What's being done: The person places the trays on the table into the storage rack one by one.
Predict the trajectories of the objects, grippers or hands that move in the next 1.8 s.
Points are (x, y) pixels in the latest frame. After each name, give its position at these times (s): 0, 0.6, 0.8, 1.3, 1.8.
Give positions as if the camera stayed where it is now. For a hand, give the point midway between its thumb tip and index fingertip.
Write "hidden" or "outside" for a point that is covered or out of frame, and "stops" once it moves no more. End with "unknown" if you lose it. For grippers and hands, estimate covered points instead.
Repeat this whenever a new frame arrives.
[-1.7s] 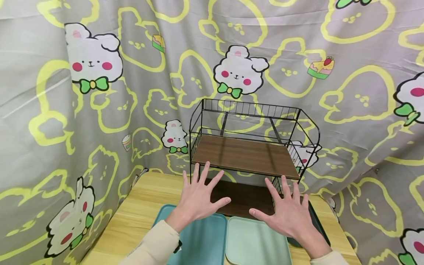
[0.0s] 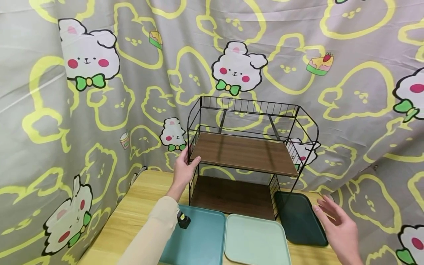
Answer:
right hand: (321, 202) (329, 206) (329, 209) (331, 223) (326, 235)

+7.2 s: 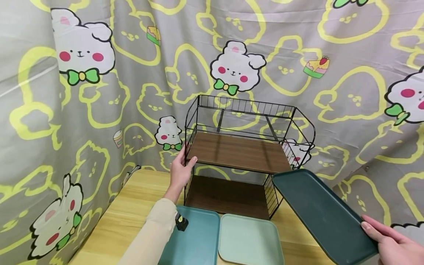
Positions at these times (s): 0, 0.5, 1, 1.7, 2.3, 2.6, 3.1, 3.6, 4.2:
dark green tray: (324, 216) (303, 204) (284, 187) (268, 166) (266, 161) (266, 161) (267, 160) (268, 156) (269, 156)
right hand: (372, 222) (344, 201) (323, 188) (302, 174) (292, 173) (290, 174) (286, 176) (286, 171) (294, 186)

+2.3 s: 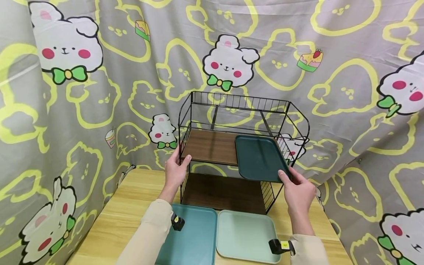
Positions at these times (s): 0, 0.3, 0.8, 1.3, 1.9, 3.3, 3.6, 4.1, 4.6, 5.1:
right hand: (287, 168) (285, 170) (282, 172) (281, 167) (289, 181) (278, 236) (276, 239) (277, 239) (280, 233) (280, 233)

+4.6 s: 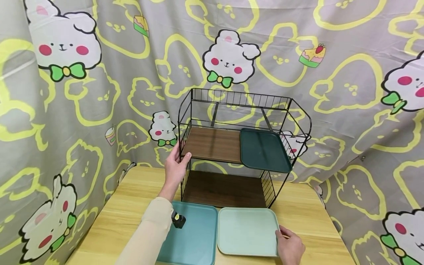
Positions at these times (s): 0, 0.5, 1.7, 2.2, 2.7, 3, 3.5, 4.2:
pale mint tray: (248, 231) (249, 232) (249, 236) (249, 237) (249, 237) (250, 237) (253, 235) (248, 217)
right hand: (281, 231) (280, 231) (270, 219) (265, 219) (264, 220) (266, 219) (270, 217) (274, 206)

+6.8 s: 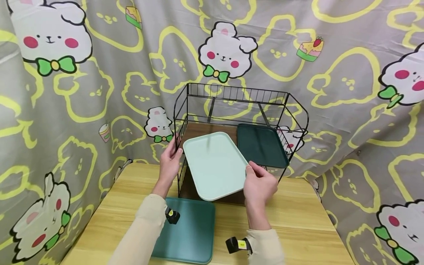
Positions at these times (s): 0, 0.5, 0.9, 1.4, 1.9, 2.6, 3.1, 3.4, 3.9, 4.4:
pale mint tray: (216, 164) (210, 161) (210, 158) (211, 152) (210, 150) (210, 140) stops
right hand: (250, 164) (242, 165) (241, 162) (238, 160) (229, 168) (226, 155) (227, 182) (219, 209) (211, 226) (224, 226)

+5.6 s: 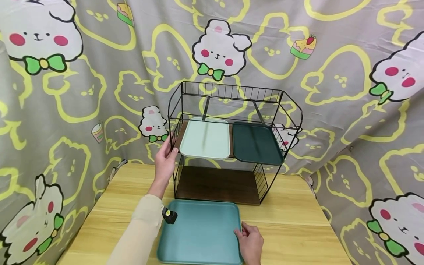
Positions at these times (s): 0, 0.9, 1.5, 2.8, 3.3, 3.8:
large teal tray: (200, 231) (201, 230) (202, 227) (216, 215) (217, 202) (216, 194)
right hand: (240, 228) (242, 224) (243, 221) (257, 211) (255, 200) (252, 193)

